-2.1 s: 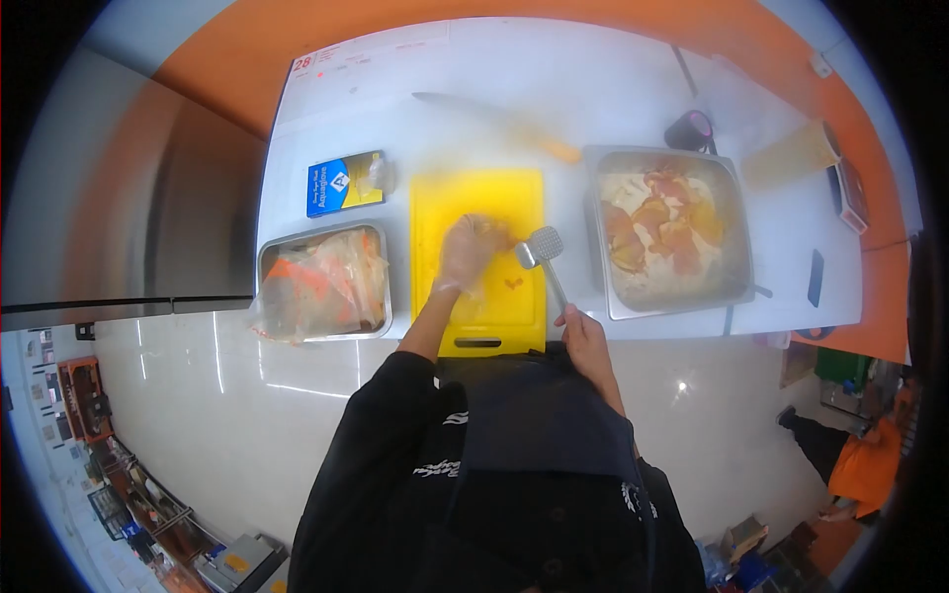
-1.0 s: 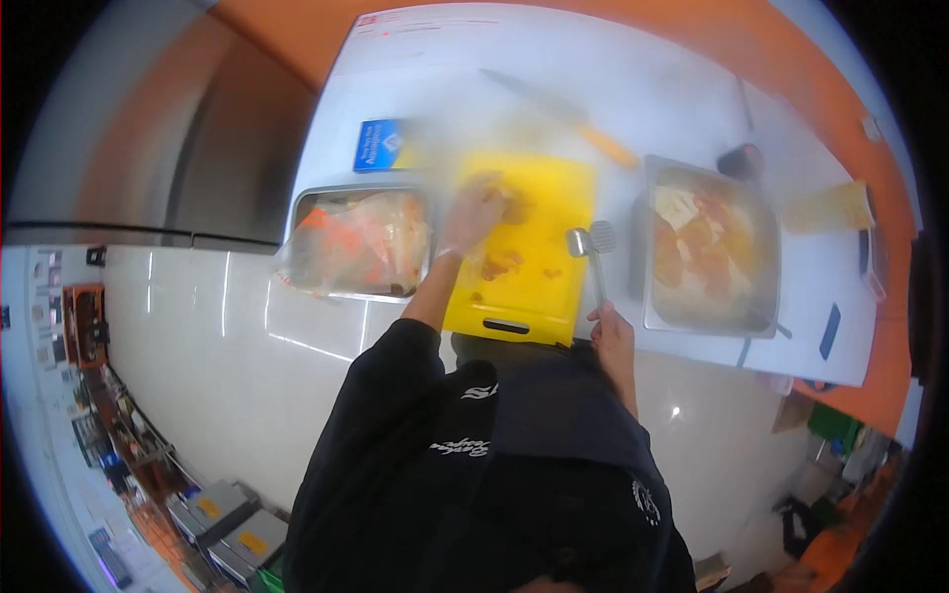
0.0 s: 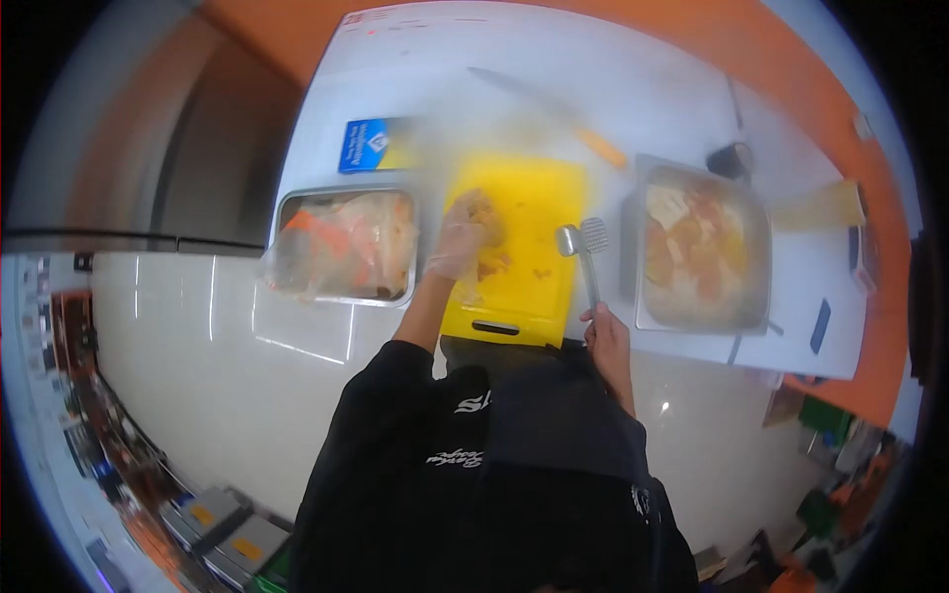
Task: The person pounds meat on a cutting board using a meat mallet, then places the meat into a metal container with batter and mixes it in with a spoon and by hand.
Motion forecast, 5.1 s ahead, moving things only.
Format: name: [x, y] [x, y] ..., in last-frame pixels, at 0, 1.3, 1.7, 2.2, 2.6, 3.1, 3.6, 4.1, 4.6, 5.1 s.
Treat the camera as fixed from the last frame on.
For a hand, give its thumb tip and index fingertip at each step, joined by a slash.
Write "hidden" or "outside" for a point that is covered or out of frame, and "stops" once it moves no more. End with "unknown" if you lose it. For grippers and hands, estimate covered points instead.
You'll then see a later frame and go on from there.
metal meat mallet: [587, 265] [528, 239] [525, 217] [501, 209] [557, 257] [555, 270] [538, 256] [544, 267] stops
raw chicken fillet: [488, 222] [484, 224] [501, 224] [495, 222] [509, 227] [520, 225] [639, 206] [703, 224] stops
metal spoon: [773, 326] [773, 326] [773, 326] [773, 326] [773, 326] [773, 326] [773, 326] [773, 326] [774, 313] [750, 306]
left hand: [492, 229]/[486, 197] [476, 215]/[468, 215] [469, 217]/[466, 214] [463, 216]/[455, 205] [499, 215]/[486, 209] [519, 219]/[506, 221] [652, 203]/[648, 191] [685, 162]/[681, 130] [481, 214]/[472, 195] [479, 211]/[469, 203]
right hand: [602, 307]/[583, 324] [552, 269]/[559, 282] [538, 255]/[546, 269] [511, 250]/[525, 258] [571, 286]/[576, 298] [577, 308]/[578, 317] [566, 300]/[564, 286] [767, 354]/[771, 339] [782, 322]/[779, 319] [760, 314]/[759, 307]

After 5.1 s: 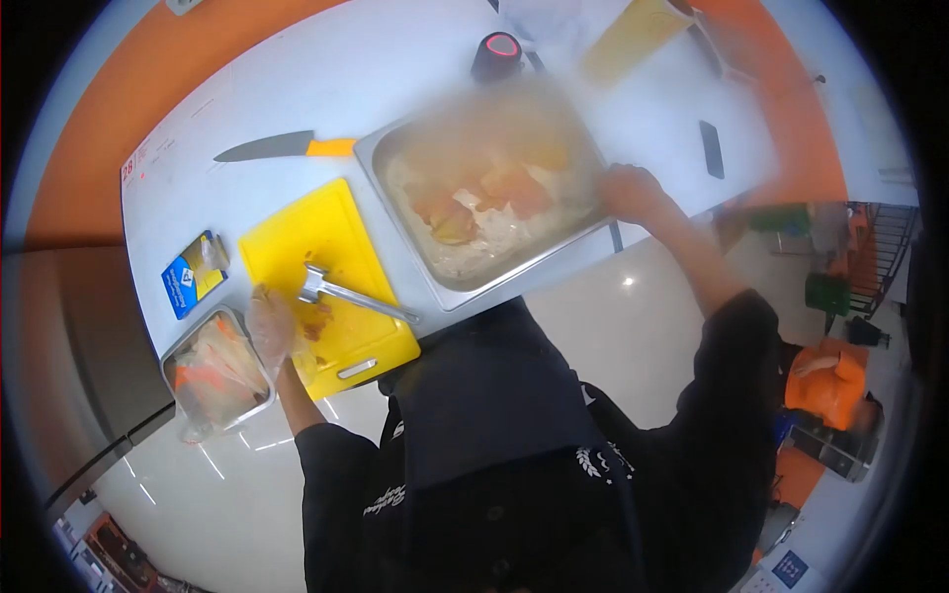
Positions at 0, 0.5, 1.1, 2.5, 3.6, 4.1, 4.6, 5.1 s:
metal spoon: [590, 193] [600, 186] [574, 187] [578, 174] [553, 184] [541, 172] [537, 171] [552, 173]
right hand: [607, 193]/[603, 186] [618, 174]/[615, 176] [605, 185]/[595, 173] [611, 178]/[604, 167] [583, 186]/[573, 178] [571, 175]/[570, 171] [565, 172]/[561, 167] [578, 176]/[569, 165]

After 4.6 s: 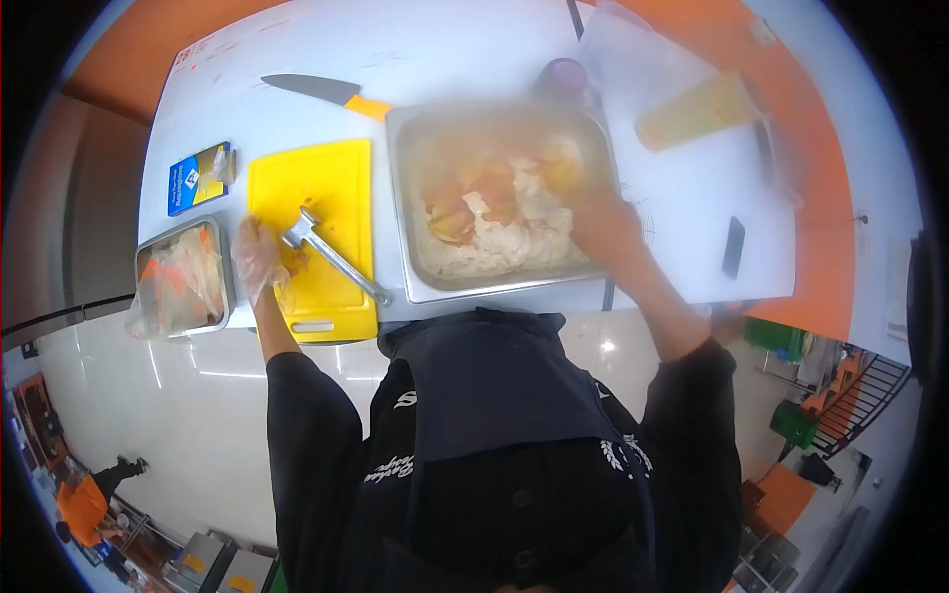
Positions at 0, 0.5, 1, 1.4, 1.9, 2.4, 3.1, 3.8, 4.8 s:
metal spoon: [555, 200] [568, 208] [545, 183] [538, 193] [563, 217] [522, 203] [552, 201] [537, 202] [555, 200]
right hand: [582, 212]/[580, 205] [593, 220]/[588, 207] [571, 197]/[574, 194] [559, 211]/[559, 200] [589, 231]/[589, 224] [538, 203]/[540, 208] [585, 215]/[580, 214] [577, 218]/[564, 200] [583, 218]/[584, 208]

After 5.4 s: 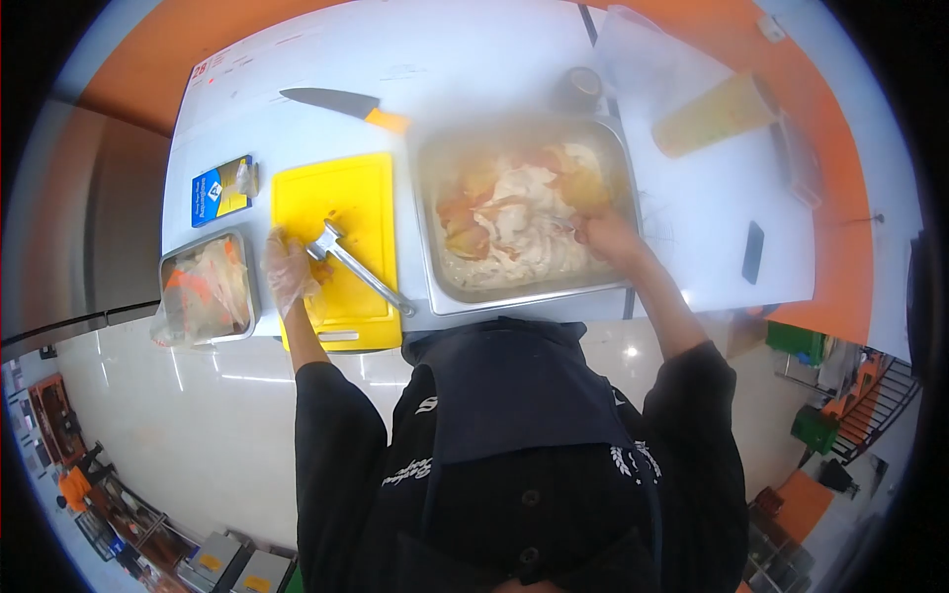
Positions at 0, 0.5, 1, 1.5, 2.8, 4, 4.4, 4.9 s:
metal spoon: [560, 224] [563, 205] [559, 214] [554, 220] [570, 218] [563, 218] [570, 247] [559, 235]
right hand: [575, 223]/[569, 229] [601, 223]/[594, 224] [596, 231]/[589, 219] [587, 240]/[581, 228] [605, 239]/[598, 226] [595, 231]/[590, 220] [598, 263]/[590, 254] [587, 253]/[580, 242]

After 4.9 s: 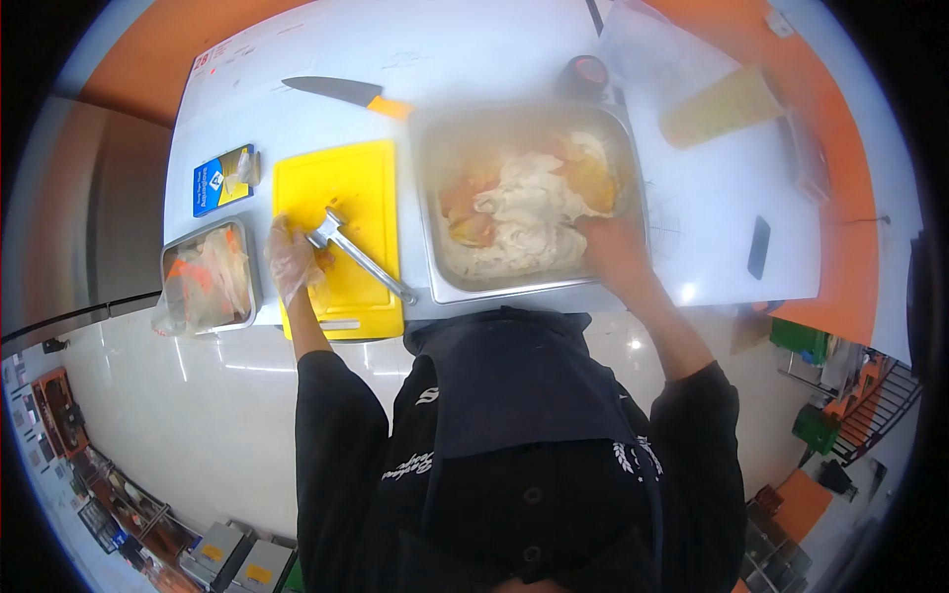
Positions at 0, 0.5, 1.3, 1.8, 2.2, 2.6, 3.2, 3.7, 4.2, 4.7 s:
metal spoon: [564, 224] [564, 231] [506, 220] [543, 221] [526, 207] [516, 242] [516, 256] [504, 252] [516, 258] [513, 237]
right hand: [592, 243]/[585, 231] [593, 248]/[584, 232] [530, 224]/[535, 228] [579, 222]/[574, 223] [559, 232]/[552, 219] [550, 246]/[546, 240] [550, 261]/[546, 256] [526, 252]/[527, 251] [562, 255]/[559, 254] [546, 253]/[549, 252]

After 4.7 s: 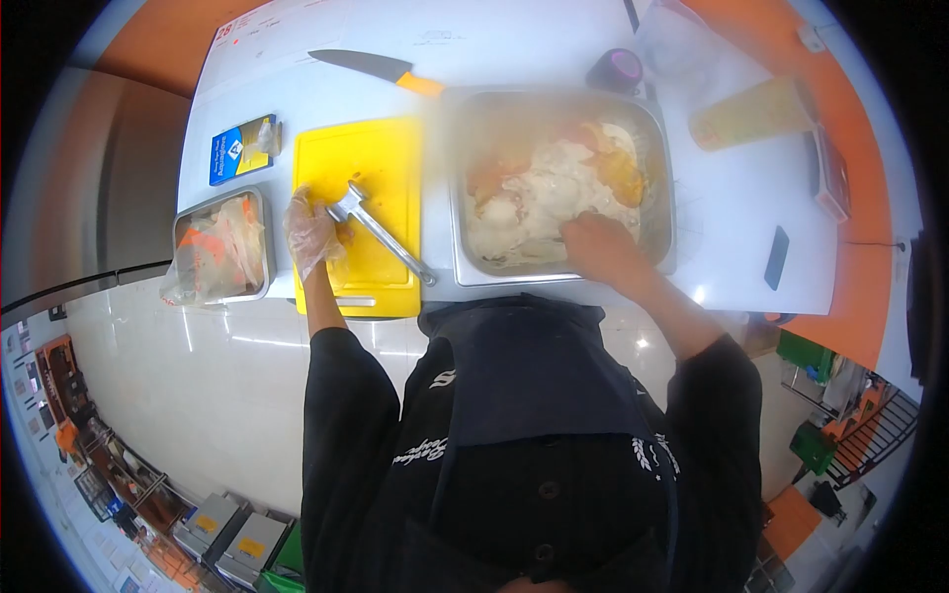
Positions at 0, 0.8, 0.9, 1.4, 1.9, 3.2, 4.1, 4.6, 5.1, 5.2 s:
metal spoon: [541, 224] [559, 187] [548, 195] [522, 233] [530, 240] [562, 210] [556, 219] [554, 216] [528, 223] [529, 222]
right hand: [573, 243]/[576, 242] [597, 210]/[589, 200] [592, 217]/[586, 209] [550, 247]/[548, 242] [548, 251]/[552, 240] [597, 220]/[591, 212] [585, 221]/[587, 218] [586, 222]/[586, 217] [550, 239]/[551, 232] [548, 235]/[548, 227]

